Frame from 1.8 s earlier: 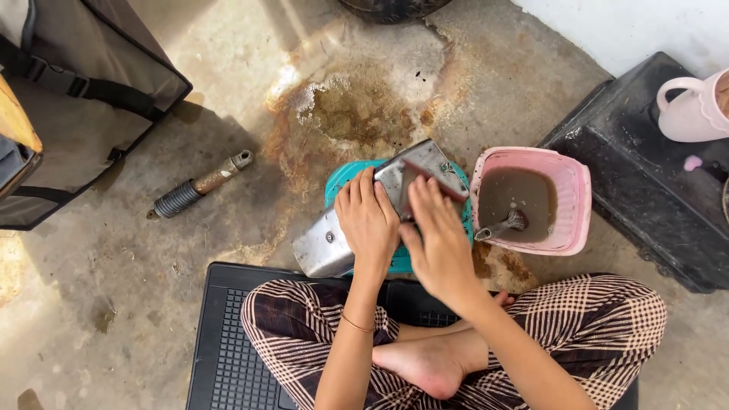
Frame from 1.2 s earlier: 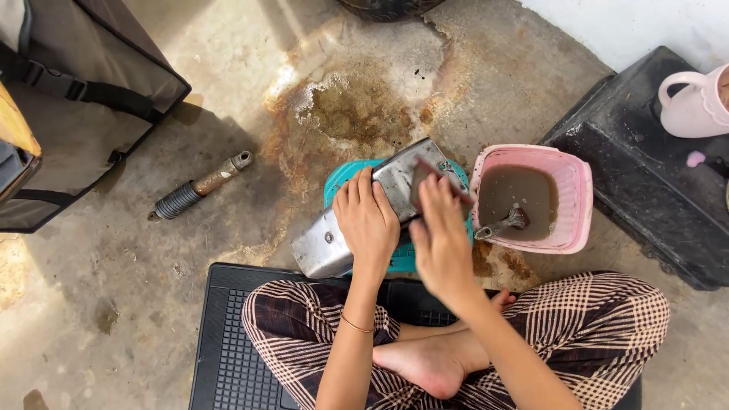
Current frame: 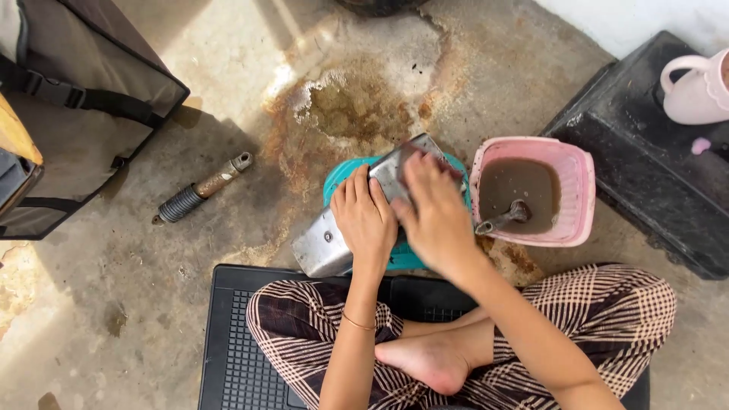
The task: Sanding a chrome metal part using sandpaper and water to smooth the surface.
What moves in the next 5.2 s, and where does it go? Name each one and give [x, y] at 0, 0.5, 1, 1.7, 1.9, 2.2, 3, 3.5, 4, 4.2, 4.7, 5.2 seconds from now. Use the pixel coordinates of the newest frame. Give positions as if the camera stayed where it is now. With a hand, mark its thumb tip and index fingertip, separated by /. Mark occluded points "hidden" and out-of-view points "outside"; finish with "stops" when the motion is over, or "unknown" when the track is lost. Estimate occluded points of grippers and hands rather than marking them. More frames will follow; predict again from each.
folded reddish-brown sandpaper: [428, 169] [432, 130] [401, 164] [434, 133] [407, 166] [408, 167] [429, 152] [429, 158] [419, 160] [437, 141] [402, 170] [428, 137]
right hand: [398, 193]/[408, 158] [400, 158]/[409, 133] [377, 195]/[388, 155] [403, 166]/[414, 136] [388, 192]/[398, 155] [386, 195]/[397, 159] [401, 177]/[407, 148] [401, 184]/[407, 153] [393, 190]/[405, 156] [410, 172]/[418, 142] [382, 201]/[389, 164] [397, 166]/[405, 138]

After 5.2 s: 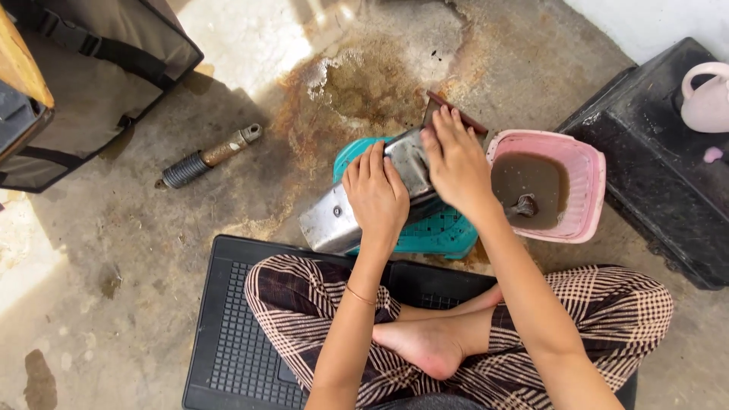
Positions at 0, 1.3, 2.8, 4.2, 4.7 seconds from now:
folded reddish-brown sandpaper: [449, 118] [465, 136] [451, 117] [457, 119] [434, 146]
right hand: [415, 145]/[425, 119] [437, 164]/[443, 135] [407, 136]/[426, 116] [420, 150]/[435, 121] [408, 173]/[423, 138]

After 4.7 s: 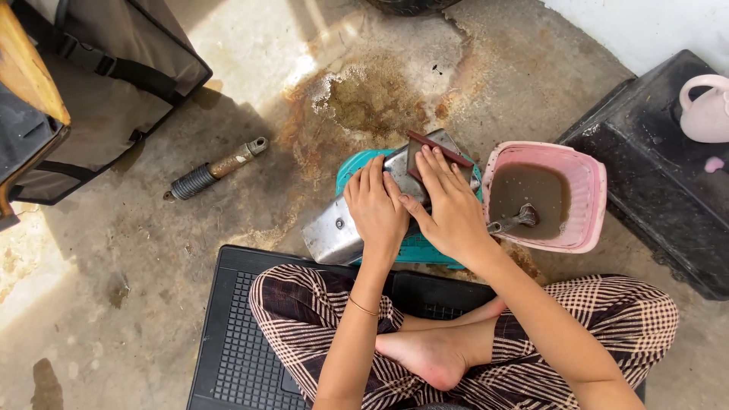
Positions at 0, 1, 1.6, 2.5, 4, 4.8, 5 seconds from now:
folded reddish-brown sandpaper: [433, 157] [443, 135] [406, 159] [454, 138] [446, 180] [485, 158] [433, 193]
right hand: [407, 184]/[422, 149] [414, 160]/[421, 136] [389, 187]/[394, 155] [427, 159]/[433, 135] [421, 213]/[437, 172] [460, 195]/[469, 159] [414, 234]/[425, 189]

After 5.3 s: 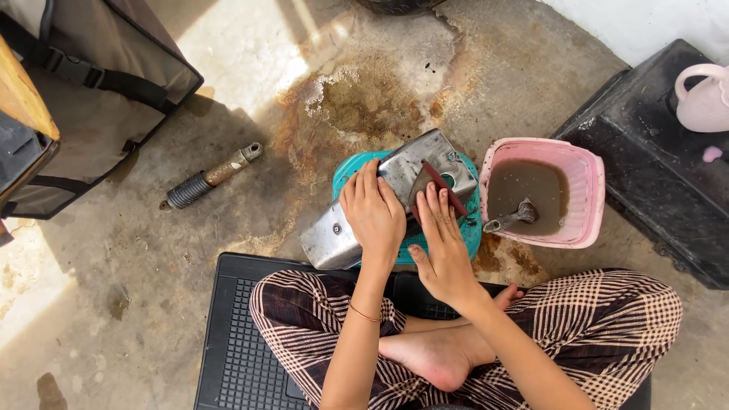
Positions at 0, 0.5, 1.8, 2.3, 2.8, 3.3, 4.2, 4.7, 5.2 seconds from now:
folded reddish-brown sandpaper: [435, 190] [481, 155] [466, 163] [442, 172] [443, 149] [432, 139] [443, 124] [409, 150] [436, 130]
right hand: [420, 235]/[427, 185] [453, 206]/[464, 162] [442, 217]/[446, 171] [422, 213]/[425, 171] [415, 188]/[422, 153] [407, 171]/[416, 140] [413, 143]/[417, 126] [393, 179]/[394, 150] [409, 163]/[413, 135]

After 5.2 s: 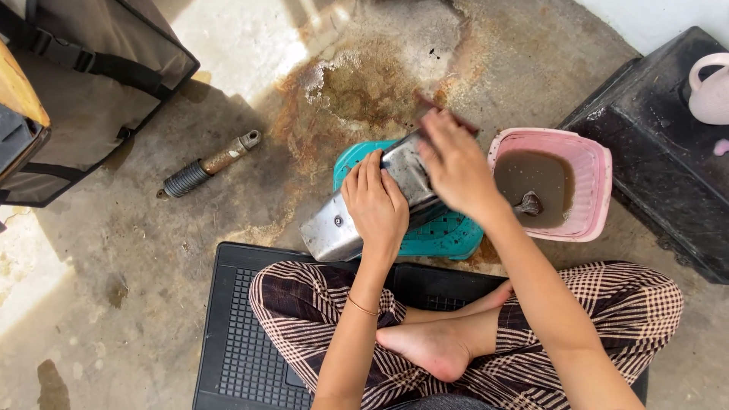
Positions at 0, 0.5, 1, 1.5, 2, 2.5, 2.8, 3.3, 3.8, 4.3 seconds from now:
folded reddish-brown sandpaper: [442, 121] [422, 134] [449, 134] [431, 144] [460, 131] [432, 154] [434, 145] [457, 122] [416, 140] [444, 118]
right hand: [413, 155]/[418, 126] [400, 166]/[406, 135] [419, 162]/[422, 133] [408, 179]/[414, 143] [432, 168]/[438, 137] [414, 183]/[418, 148] [416, 174]/[421, 143] [428, 156]/[437, 126] [397, 172]/[404, 137] [416, 138]/[422, 118]

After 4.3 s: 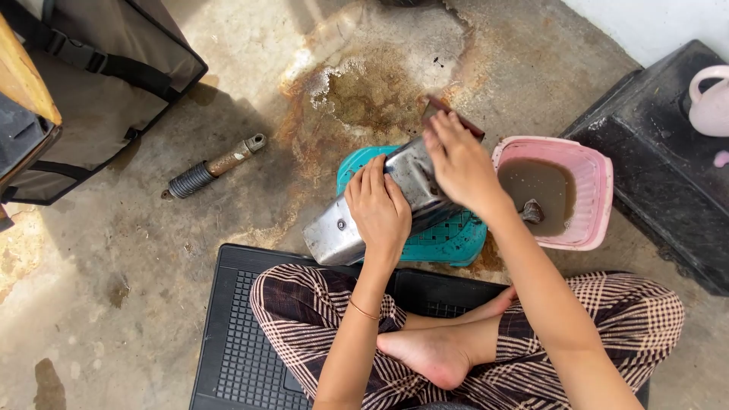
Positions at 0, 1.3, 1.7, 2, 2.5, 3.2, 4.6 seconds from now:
folded reddish-brown sandpaper: [448, 122] [460, 127] [442, 150] [453, 147] [464, 131] [460, 126] [416, 141]
right hand: [420, 141]/[426, 122] [434, 155]/[440, 129] [422, 182]/[428, 149] [430, 176]/[437, 142] [437, 164]/[445, 135] [438, 148]/[441, 126] [393, 174]/[403, 142]

